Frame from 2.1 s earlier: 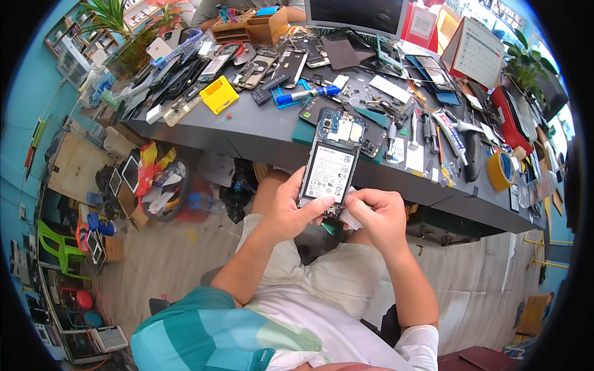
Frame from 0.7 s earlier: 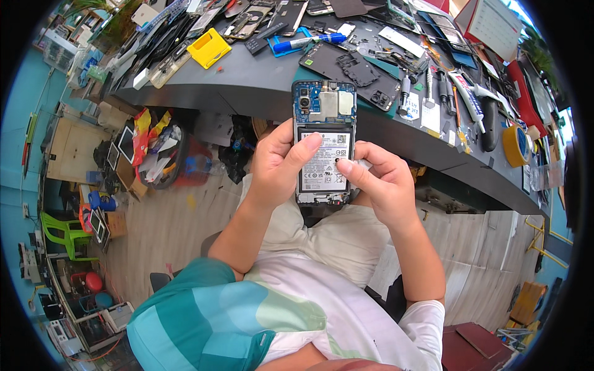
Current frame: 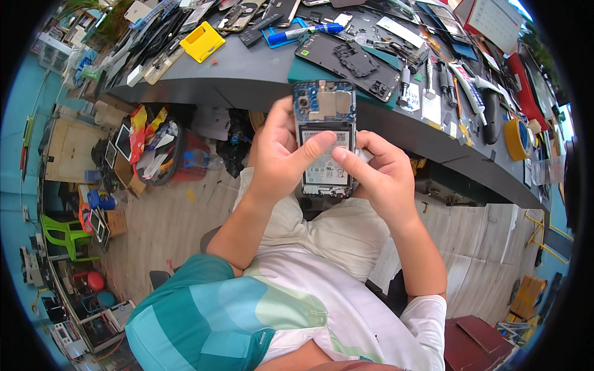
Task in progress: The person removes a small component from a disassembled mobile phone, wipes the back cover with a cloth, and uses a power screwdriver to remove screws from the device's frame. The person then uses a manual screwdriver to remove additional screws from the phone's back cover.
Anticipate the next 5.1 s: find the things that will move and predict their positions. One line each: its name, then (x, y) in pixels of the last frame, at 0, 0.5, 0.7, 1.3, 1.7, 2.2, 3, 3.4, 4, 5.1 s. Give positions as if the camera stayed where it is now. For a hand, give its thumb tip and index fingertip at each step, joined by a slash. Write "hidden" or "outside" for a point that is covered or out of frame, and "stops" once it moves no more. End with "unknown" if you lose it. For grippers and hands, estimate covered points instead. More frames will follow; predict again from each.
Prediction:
disassembled phone frame with battery: (327, 139) (332, 135) (333, 137) (334, 138) (328, 140) (334, 136) (230, 41) (256, 13) (259, 15) (254, 18)
white wiping cloth: (364, 157) (362, 171) (364, 169) (364, 170) (360, 172) (367, 168) (419, 84) hidden hidden (383, 9)
small black motherboard cover: (355, 58) (355, 58) (355, 58) (355, 58) (355, 58) (355, 58) (355, 58) (357, 57) (372, 33) (355, 22)
tiny dark phone component: (334, 153) (334, 125) (311, 127) (307, 123) hidden hidden hidden hidden hidden hidden
left hand: (331, 135)/(313, 93) (327, 137)/(318, 124) (312, 134)/(309, 124) (301, 132)/(308, 126) (306, 130)/(310, 128) (325, 140)/(298, 112) (224, 45)/(233, 49) (262, 7)/(257, 20) (261, 18)/(238, 4) (362, 43)/(356, 2)
right hand: (338, 151)/(336, 149) (336, 161)/(348, 153) (336, 161)/(348, 154) (338, 164)/(351, 156) (332, 164)/(345, 156) (339, 159)/(350, 152) (391, 79)/(398, 73) (358, 73)/(385, 60) (388, 32)/(395, 34) (376, 12)/(377, 13)

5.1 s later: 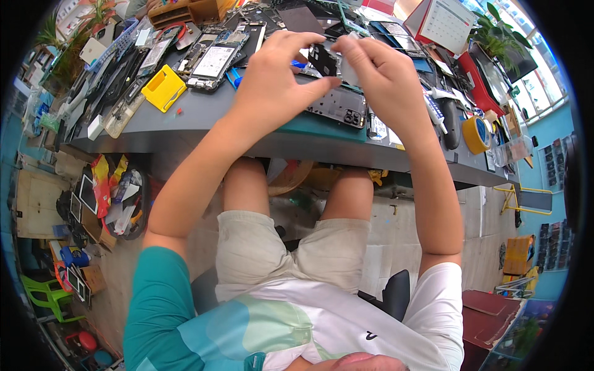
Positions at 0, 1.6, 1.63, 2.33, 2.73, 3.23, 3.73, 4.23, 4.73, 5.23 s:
white wiping cloth: (351, 45) (370, 95) (372, 95) (367, 106) (398, 96) (351, 121) (339, 114) (287, 127) (275, 134) (311, 103)
small black motherboard cover: (324, 60) (351, 89) (352, 89) (340, 112) (333, 126) (331, 147) (316, 87) (301, 110) (287, 131) (274, 151)
left hand: (329, 80)/(323, 38) (338, 115)/(339, 84) (337, 113)/(338, 82) (325, 109)/(325, 108) (321, 124)/(320, 128) (314, 137)/(310, 137) (306, 108)/(301, 103) (264, 79)/(319, 68) (269, 94)/(322, 85) (281, 133)/(302, 125)
right hand: (346, 49)/(343, 47) (357, 94)/(358, 70) (358, 96)/(356, 71) (357, 96)/(342, 101) (391, 80)/(373, 86) (341, 126)/(328, 111) (327, 110)/(305, 112) (288, 142)/(295, 93) (287, 144)/(276, 102) (326, 120)/(321, 108)

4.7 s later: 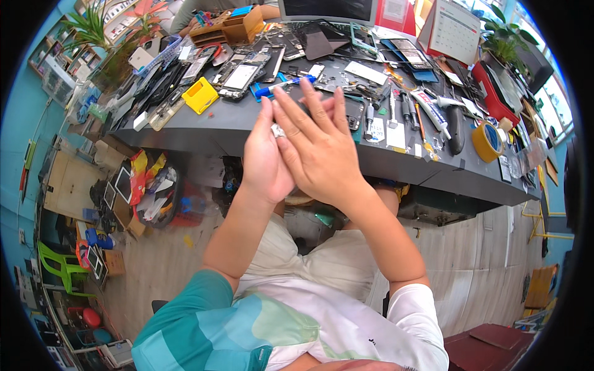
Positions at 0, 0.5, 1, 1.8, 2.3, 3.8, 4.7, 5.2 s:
disassembled phone frame with battery: (242, 76) (242, 76) (242, 76) (242, 76) (242, 76) (239, 74) (206, 55) (249, 104)
white wiping cloth: (278, 131) (306, 107) (384, 83) (391, 86) (359, 88) (393, 94) (389, 91) (389, 91)
small black motherboard cover: (285, 128) (276, 144) (265, 62) (263, 59) hidden hidden hidden hidden
black phone back cover: (349, 111) (349, 111) (349, 111) (349, 111) (349, 111) (349, 111) (349, 111) (323, 103)
left hand: (273, 100)/(319, 94) (281, 129)/(303, 126) (271, 71)/(257, 54) (278, 66)/(267, 49) (281, 103)/(280, 89) (255, 64)/(233, 42) (182, 44)/(209, 35) (215, 90)/(254, 68)
right hand: (286, 139)/(279, 106) (318, 120)/(316, 111) (386, 94)/(387, 84) (395, 96)/(397, 90) (371, 103)/(367, 92) (403, 102)/(408, 102) (391, 106)/(404, 92) (336, 126)/(347, 87)

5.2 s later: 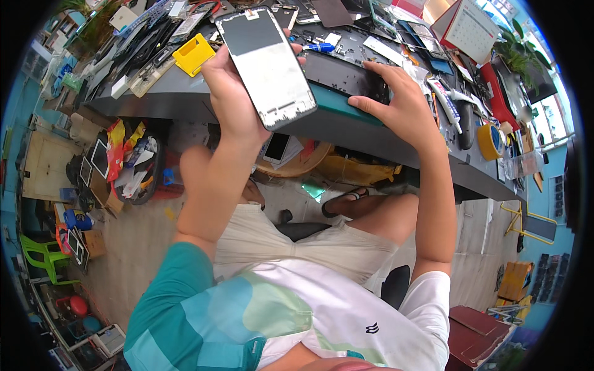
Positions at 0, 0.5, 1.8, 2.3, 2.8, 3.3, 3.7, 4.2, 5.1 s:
disassembled phone frame with battery: (266, 67) (269, 77) (300, 92) (309, 95) (334, 96) stops
white wiping cloth: (416, 74) (416, 74) (416, 74) (416, 74) (416, 74) (416, 74) (411, 78) (462, 82) (323, 187)
black phone back cover: (343, 76) (355, 66) (371, 46) (377, 56) stops
left hand: (222, 46)/(274, 26) (221, 63)/(267, 30) (264, 114)/(278, 63) (275, 117)/(289, 70) (298, 117)/(309, 66) (287, 89)/(286, 47) (275, 78)/(274, 46) (253, 79)/(255, 53) (327, 178)/(317, 186)
right hand: (354, 102)/(369, 63) (367, 92)/(384, 59) (361, 91)/(365, 75) (368, 84)/(372, 78) (431, 74)/(429, 62) (425, 101)/(429, 94) (429, 100)/(429, 89) (472, 99)/(477, 96) (435, 120)/(441, 115)

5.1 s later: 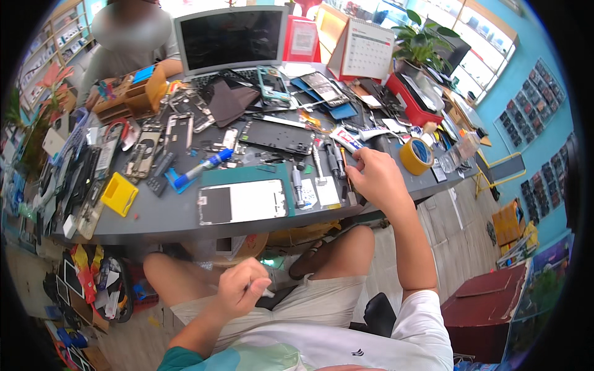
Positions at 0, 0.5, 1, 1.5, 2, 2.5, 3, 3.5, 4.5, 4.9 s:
white wiping cloth: (263, 290) (189, 187) (217, 177) stops
copper precision screwdriver: (346, 167) (381, 155) (295, 243) (296, 243) (297, 244) (295, 238) stops
left hand: (265, 279)/(260, 285) (229, 222)/(218, 184) (239, 237)/(239, 181) (232, 233)/(238, 182) stops
right hand: (353, 169)/(358, 160) (377, 160)/(376, 153) (293, 257)/(288, 242) (290, 259)/(287, 241) (291, 258)/(286, 241) (289, 253)/(289, 235) stops

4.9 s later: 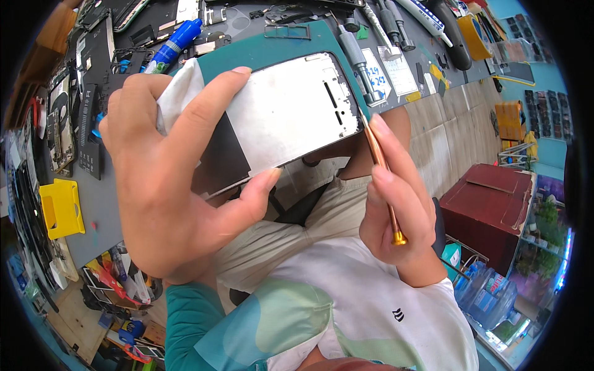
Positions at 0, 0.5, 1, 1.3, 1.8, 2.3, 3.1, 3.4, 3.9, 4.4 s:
copper precision screwdriver: (382, 173) (379, 169) (382, 169) (383, 170) (375, 154) (377, 155) (381, 163) (374, 141) stops
right hand: (357, 179)/(376, 162) (357, 174)/(374, 160) (357, 168)/(373, 154) (357, 167)/(373, 152) (356, 159)/(369, 142) (356, 158)/(370, 141) (356, 158)/(370, 140) (354, 149)/(367, 127) stops

